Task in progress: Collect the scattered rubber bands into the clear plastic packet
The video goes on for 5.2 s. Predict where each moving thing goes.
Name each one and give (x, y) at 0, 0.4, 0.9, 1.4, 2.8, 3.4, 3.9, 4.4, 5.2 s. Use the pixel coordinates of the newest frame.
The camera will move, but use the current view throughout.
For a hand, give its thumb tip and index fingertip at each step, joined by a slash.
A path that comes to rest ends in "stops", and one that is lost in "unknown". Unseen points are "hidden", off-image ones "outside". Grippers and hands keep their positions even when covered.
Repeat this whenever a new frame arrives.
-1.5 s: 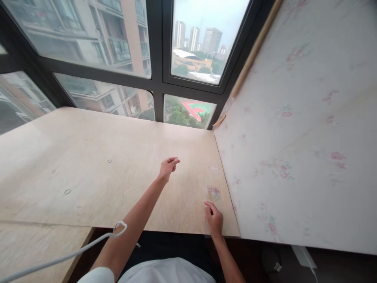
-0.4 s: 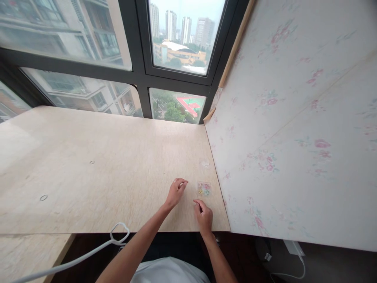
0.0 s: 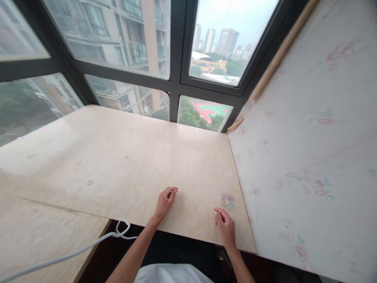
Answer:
small thin rubber band: (127, 157) (127, 157) (130, 163) (134, 169) (232, 199) hidden hidden hidden hidden
dark rubber band: (90, 182) (90, 182) (90, 182) (90, 182) (90, 182) (90, 182) hidden hidden (175, 180)
left hand: (176, 190)/(178, 191) (158, 194)/(163, 194) (156, 195)/(159, 199) (156, 194)/(161, 194) (165, 192)/(167, 191) (162, 192)/(163, 191) (93, 181)/(90, 179) (89, 182)/(89, 182) (178, 176)/(176, 178)
right hand: (217, 212)/(212, 210) (163, 179)/(161, 176) (120, 165)/(123, 160) (130, 171)/(132, 170) (232, 200)/(231, 201) (234, 206)/(232, 203) (215, 218)/(214, 216) stops

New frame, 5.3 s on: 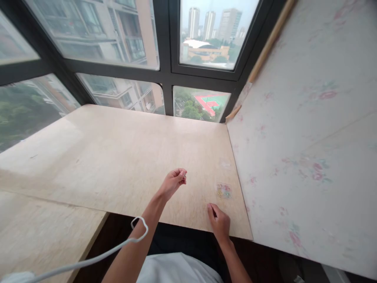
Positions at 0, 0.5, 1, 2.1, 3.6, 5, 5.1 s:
clear plastic lid: (224, 163) (224, 163) (224, 163) (228, 164) (220, 182) (226, 190) (225, 190)
left hand: (186, 173)/(185, 176) (229, 188)/(235, 190) (226, 187)/(230, 188) (184, 201)/(188, 200) (186, 198)/(188, 193) (225, 199)/(227, 182) (225, 198)/(227, 182)
right hand: (210, 206)/(207, 207) (214, 209)/(211, 214) (214, 210)/(211, 215) (224, 168)/(227, 159) (228, 179)/(206, 182) (231, 197)/(234, 184) (231, 197)/(234, 184)

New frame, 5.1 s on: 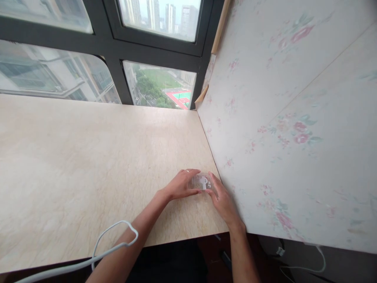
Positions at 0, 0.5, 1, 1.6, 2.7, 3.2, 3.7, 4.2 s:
left hand: (202, 192)/(202, 172) (200, 192)/(200, 173) (201, 191)/(199, 173) (200, 192)/(199, 174) (150, 207)/(152, 208) (137, 211)/(119, 229) (121, 233)/(141, 235) (119, 229)/(140, 239)
right hand: (208, 188)/(210, 172) (207, 189)/(207, 173) (207, 187)/(205, 174) (208, 187)/(203, 174) (199, 202)/(205, 221) (197, 207)/(201, 225) (130, 222)/(140, 241) (127, 227)/(135, 250)

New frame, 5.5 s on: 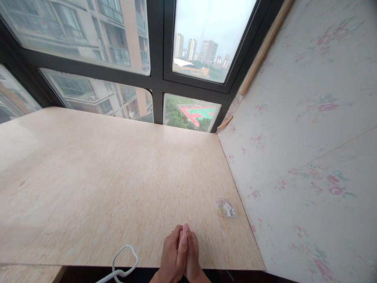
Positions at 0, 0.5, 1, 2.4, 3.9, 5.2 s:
clear plastic box base: (226, 208) (226, 208) (226, 208) (200, 199) (157, 205) (73, 172)
clear plastic lid: (226, 208) (226, 208) (226, 208) (200, 196) (184, 187) hidden
bunch of colorful rubber bands: (226, 209) (226, 209) (226, 209) (199, 199) (158, 205) (97, 185)
left hand: (185, 235)/(187, 245) (182, 238)/(186, 252) (178, 246)/(184, 250) (193, 208)/(186, 190) (143, 207)/(153, 191) (81, 165)/(78, 167)

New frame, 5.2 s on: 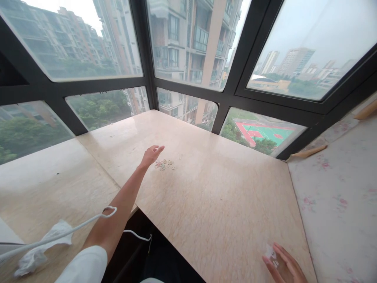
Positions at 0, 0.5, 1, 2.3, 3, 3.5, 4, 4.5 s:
clear plastic box base: (158, 149) (196, 167) (264, 240) (279, 258) stops
clear plastic lid: hidden (279, 250) (301, 242) (287, 223) stops
bunch of colorful rubber bands: (164, 165) (164, 165) (164, 165) (164, 165) (180, 164) (194, 164) (166, 167) (166, 167)
left hand: (164, 147)/(161, 148) (199, 166)/(197, 157) (262, 247)/(260, 222) (269, 252)/(269, 222) (180, 161)/(170, 155) (197, 167)/(197, 165) (168, 151)/(165, 155) (154, 151)/(154, 146)

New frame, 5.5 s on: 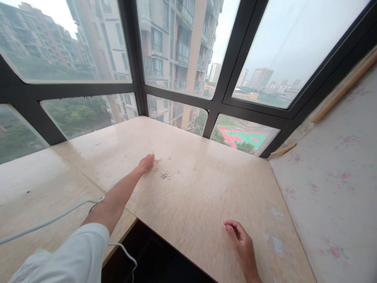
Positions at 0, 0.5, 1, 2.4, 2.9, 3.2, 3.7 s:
left hand: (154, 160)/(155, 160) (175, 153)/(174, 150) unknown

